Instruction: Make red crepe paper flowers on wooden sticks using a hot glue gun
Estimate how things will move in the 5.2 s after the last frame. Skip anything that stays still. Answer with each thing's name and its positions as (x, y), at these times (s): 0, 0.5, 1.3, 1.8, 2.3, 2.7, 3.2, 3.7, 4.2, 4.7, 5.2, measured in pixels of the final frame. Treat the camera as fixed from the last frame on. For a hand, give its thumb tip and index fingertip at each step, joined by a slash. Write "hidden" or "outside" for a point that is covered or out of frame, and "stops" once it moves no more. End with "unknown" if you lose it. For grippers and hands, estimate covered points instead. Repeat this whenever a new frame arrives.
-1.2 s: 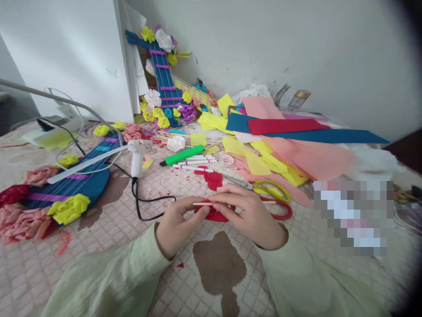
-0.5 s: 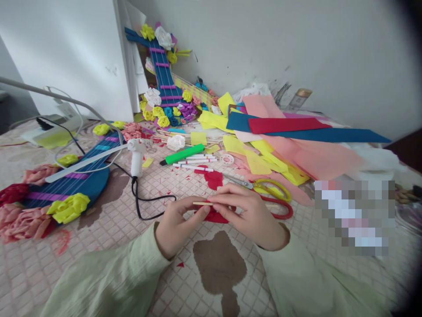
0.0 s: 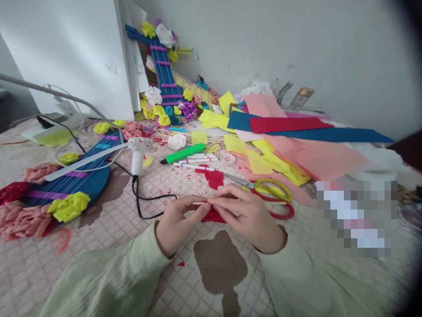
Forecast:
thin wooden stick: (233, 203) (232, 207) (233, 207) (231, 206) (231, 207) (230, 208) (228, 209) (228, 210) (227, 210) (231, 210) (234, 207)

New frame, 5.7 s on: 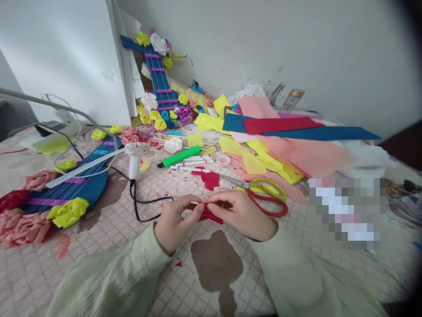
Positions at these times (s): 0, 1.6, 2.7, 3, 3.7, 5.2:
red crepe paper petal: (208, 213) (218, 187) (216, 193) (217, 193) (217, 194) (214, 187)
thin wooden stick: (229, 207) (241, 190) (238, 196) (239, 195) (239, 195) (237, 189)
white hot glue gun: (134, 158) hidden (192, 236) (192, 235) (193, 238) (124, 166)
right hand: (210, 206)/(204, 210) (224, 183)/(218, 186) (222, 187)/(215, 192) (222, 188)/(214, 191) (221, 189)/(214, 191) (221, 185)/(216, 189)

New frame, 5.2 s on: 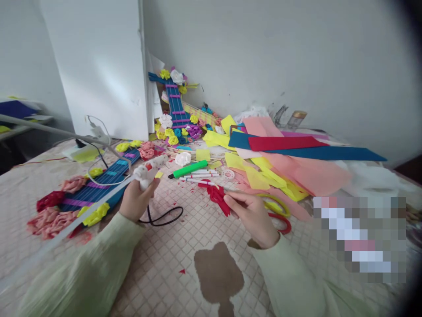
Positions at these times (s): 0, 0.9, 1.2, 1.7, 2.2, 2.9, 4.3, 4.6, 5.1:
red crepe paper petal: (218, 198) (219, 201) (218, 204) (213, 211) (212, 212) (211, 214) (202, 207) (200, 207) (199, 205)
thin wooden stick: (239, 202) (241, 206) (241, 209) (235, 213) (231, 212) (228, 215) (229, 218) stops
left hand: (158, 180)/(153, 187) (153, 180)/(145, 175) (169, 210)/(164, 198) (218, 214)/(212, 208) (213, 214)/(210, 210) (214, 214)/(211, 214) (201, 204)/(200, 202) (199, 203)/(198, 201) (197, 200)/(195, 198)
right hand: (225, 197)/(220, 200) (225, 197)/(221, 206) (222, 200)/(222, 213) (217, 207)/(212, 213) (215, 209)/(210, 208) (212, 213)/(211, 212) (218, 212)/(213, 213) stops

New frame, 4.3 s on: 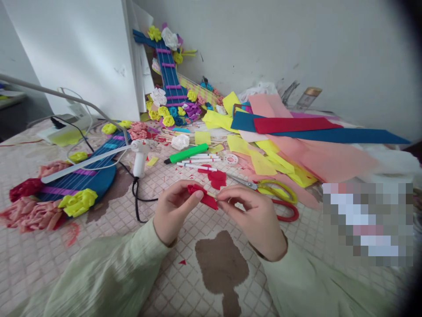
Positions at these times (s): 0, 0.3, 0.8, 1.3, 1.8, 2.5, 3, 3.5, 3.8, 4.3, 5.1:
red crepe paper petal: (204, 196) (201, 196) (200, 194) (209, 197) (211, 205) (209, 198) (210, 197) (210, 189) (197, 173) (188, 171) (190, 172)
thin wooden stick: (237, 209) (237, 209) (237, 210) (238, 203) (238, 202) (240, 206) (343, 204) (290, 213) (260, 219) (245, 225) (245, 225)
left hand: (202, 192)/(202, 190) (200, 191)/(199, 189) (197, 188)/(196, 186) (206, 200)/(204, 193) (217, 212)/(212, 202) (213, 208)/(209, 197) (210, 205)/(208, 195) (209, 198)/(205, 184) (192, 177)/(190, 175) (182, 173)/(193, 170) (184, 173)/(191, 170)
right hand: (223, 201)/(217, 203) (222, 202)/(219, 206) (221, 201)/(220, 204) (217, 207)/(220, 196) (221, 199)/(222, 195) (222, 203)/(219, 204) (352, 185)/(331, 190) unknown

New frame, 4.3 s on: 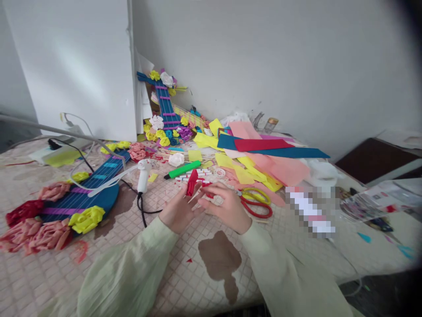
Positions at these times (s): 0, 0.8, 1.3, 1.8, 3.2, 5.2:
red crepe paper petal: (192, 183) (194, 183) (195, 184) (192, 183) (201, 196) (200, 190)
left hand: (186, 184)/(196, 181) (189, 185)/(194, 182) (190, 186)/(194, 183) (189, 185)/(190, 184) (195, 197)/(206, 186) (194, 191)/(202, 187)
right hand: (200, 200)/(198, 193) (245, 181)/(242, 186) (203, 198)/(200, 195) (269, 203)/(266, 203) (233, 187)/(234, 189) unknown

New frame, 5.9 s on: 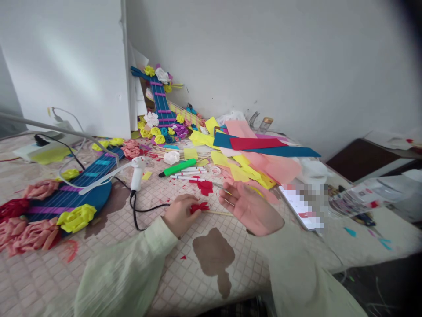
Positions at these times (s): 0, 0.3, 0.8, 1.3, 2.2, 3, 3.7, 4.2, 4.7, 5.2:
left hand: (203, 210)/(203, 206) (201, 208)/(203, 195) (196, 199)/(199, 196) (189, 193)/(191, 195) (208, 207)/(210, 206) (194, 193)/(194, 195) (193, 189)/(192, 192) (195, 192)/(194, 195) (196, 195)/(196, 199) (205, 208)/(206, 201)
right hand: (239, 183)/(238, 188) (233, 182)/(232, 186) (209, 186)/(207, 190) (209, 192)/(210, 195) (209, 192)/(209, 198) (204, 196)/(204, 196) (197, 207)/(197, 207) (196, 209)/(196, 209) (203, 202)/(204, 208) (210, 192)/(211, 202)

